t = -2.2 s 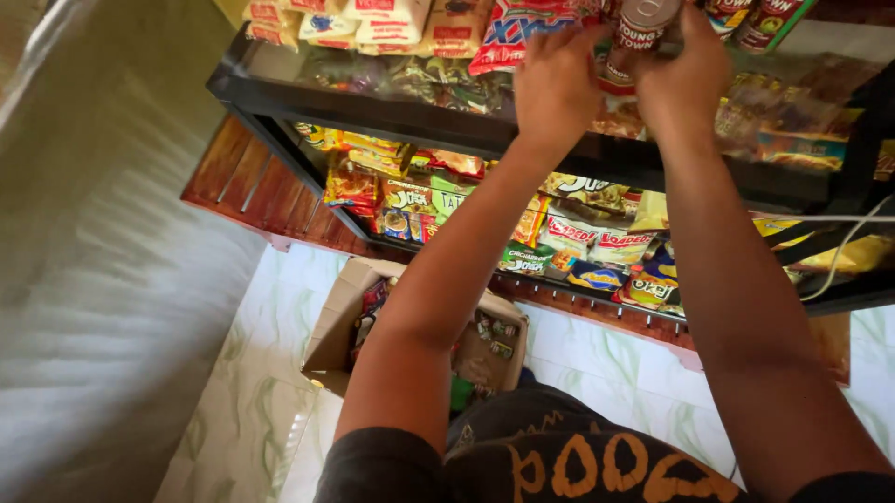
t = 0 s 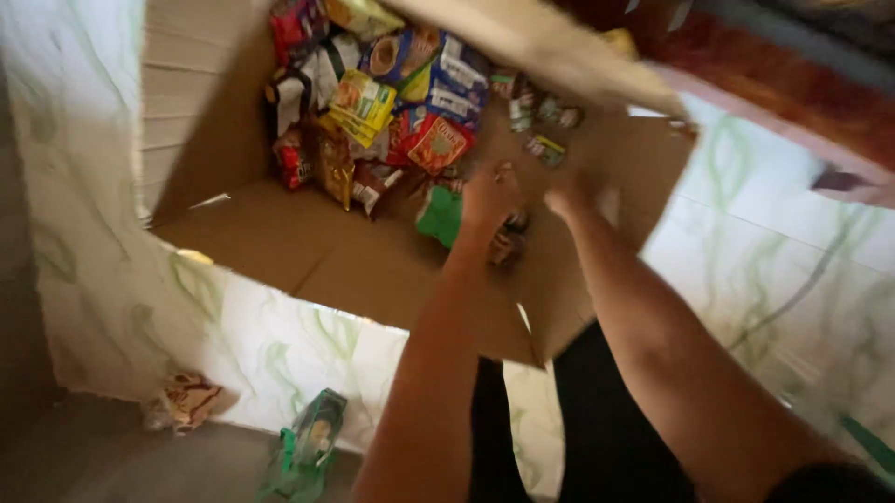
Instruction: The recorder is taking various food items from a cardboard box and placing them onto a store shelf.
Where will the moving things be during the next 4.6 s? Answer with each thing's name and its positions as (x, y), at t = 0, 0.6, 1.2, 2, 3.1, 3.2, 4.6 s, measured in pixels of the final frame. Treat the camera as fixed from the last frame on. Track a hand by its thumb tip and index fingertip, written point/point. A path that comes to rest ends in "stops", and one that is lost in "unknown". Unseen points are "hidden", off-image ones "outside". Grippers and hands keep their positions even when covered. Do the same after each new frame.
green Young's Town sardine can: (547, 149) (531, 150) (592, 429) outside hidden hidden hidden
left hand: (509, 175)/(505, 160) (515, 165)/(512, 152) outside/(633, 451) unknown
right hand: (549, 184)/(555, 174) (533, 159)/(532, 142) (682, 418)/(601, 374) outside unknown

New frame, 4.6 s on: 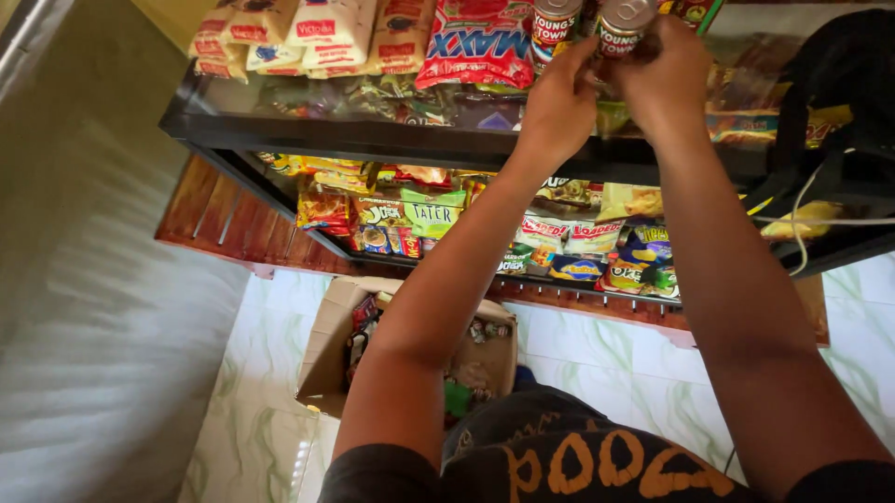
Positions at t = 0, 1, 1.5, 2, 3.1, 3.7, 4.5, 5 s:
green Young's Town sardine can: (624, 27) (603, 22) (597, 17) outside stops
red Young's Town sardine can: (488, 329) (488, 329) (488, 329) (488, 329) (488, 329) (488, 329) (464, 326) (460, 310)
left hand: (584, 78)/(590, 34) (579, 84)/(579, 47) (582, 80)/(577, 42) (582, 102)/(582, 64) (454, 318)/(456, 313) (466, 329)/(464, 323) (455, 326)/(456, 324) (445, 310)/(447, 302)
right hand: (599, 66)/(626, 29) (599, 60)/(614, 30) (593, 58)/(610, 20) (608, 82)/(658, 17) (504, 327)/(509, 310) (482, 326)/(484, 319) (459, 322)/(468, 317) (448, 328)/(452, 315)

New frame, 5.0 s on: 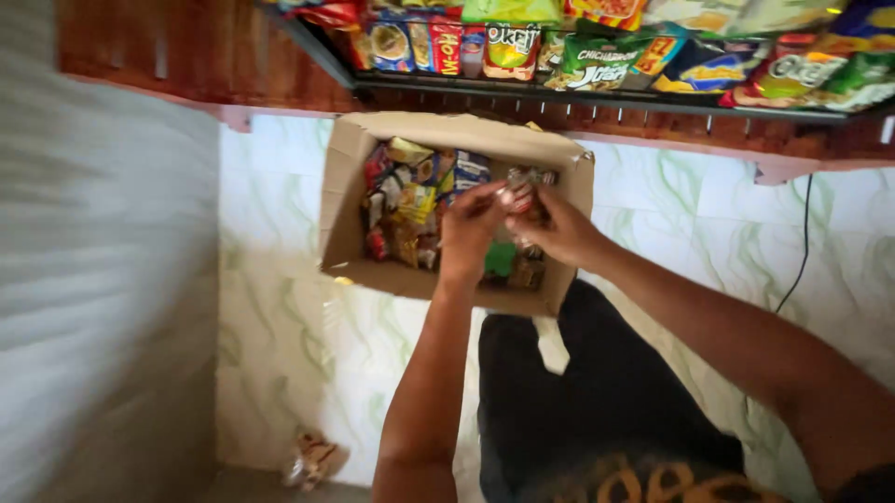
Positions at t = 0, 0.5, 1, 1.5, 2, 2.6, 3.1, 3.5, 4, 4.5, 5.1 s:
red Young's Town sardine can: (517, 196) (645, 241) (767, 210) outside hidden hidden hidden hidden hidden hidden hidden
left hand: (503, 204)/(503, 190) (606, 225)/(608, 191) (753, 209)/(747, 160) outside unknown
right hand: (510, 230)/(510, 208) (688, 195)/(613, 214) (791, 220)/(745, 128) outside unknown

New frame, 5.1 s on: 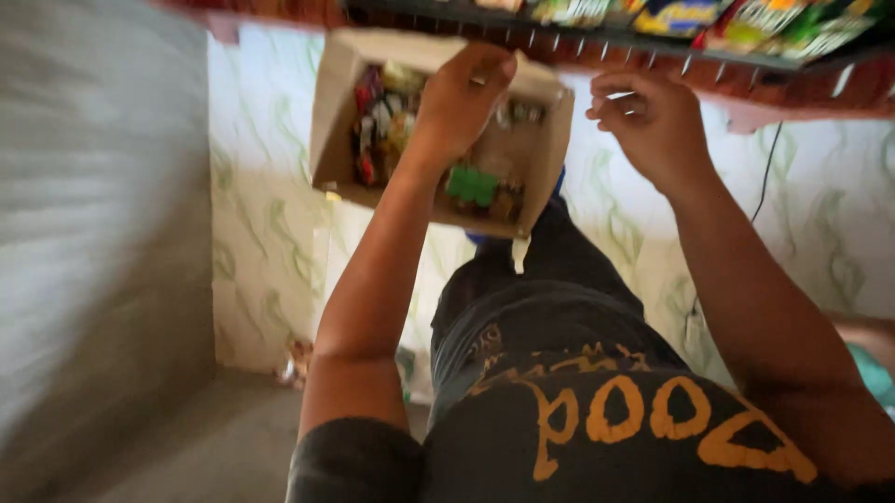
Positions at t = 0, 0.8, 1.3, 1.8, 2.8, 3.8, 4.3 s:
blue instant noodle packet: hidden (450, 84) (450, 84) (449, 85) (434, 126) (535, 127) (558, 130)
left hand: (510, 67)/(507, 59) (452, 166)/(456, 163) (440, 112)/(434, 104) (452, 95)/(443, 88) (440, 146)/(423, 121) (529, 93)/(514, 86) (537, 83)/(535, 96)
right hand: (596, 102)/(594, 88) (513, 182)/(510, 173) (479, 119)/(480, 113) (456, 115)/(453, 96) (447, 128)/(448, 123) (550, 92)/(542, 85) (583, 68)/(567, 72)

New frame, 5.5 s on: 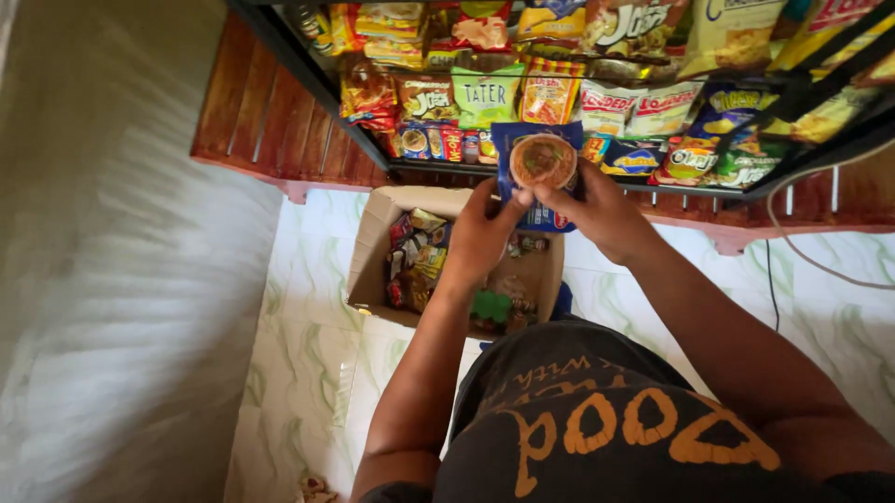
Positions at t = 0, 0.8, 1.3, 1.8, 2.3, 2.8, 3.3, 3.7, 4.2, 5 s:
blue instant noodle packet: (538, 173) (534, 163) (501, 159) outside outside outside hidden hidden hidden hidden
left hand: (527, 197)/(519, 189) (511, 206)/(504, 184) (491, 168)/(481, 152) outside outside unknown
right hand: (548, 182)/(545, 164) (553, 157)/(542, 141) (527, 173)/(534, 125) outside outside outside (404, 147)/(406, 139) (469, 243)/(466, 240) (484, 249)/(482, 242) (471, 240)/(468, 231)

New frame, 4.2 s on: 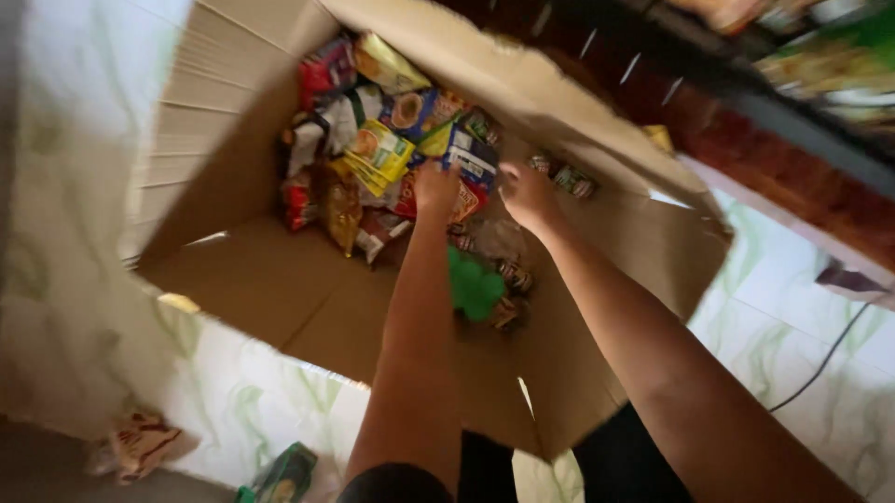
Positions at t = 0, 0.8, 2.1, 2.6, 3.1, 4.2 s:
blue instant noodle packet: (471, 158) (516, 206) hidden hidden hidden hidden
left hand: (459, 163)/(430, 156) (480, 224)/(462, 193) unknown
right hand: (500, 187)/(500, 167) (525, 245)/(519, 208) unknown

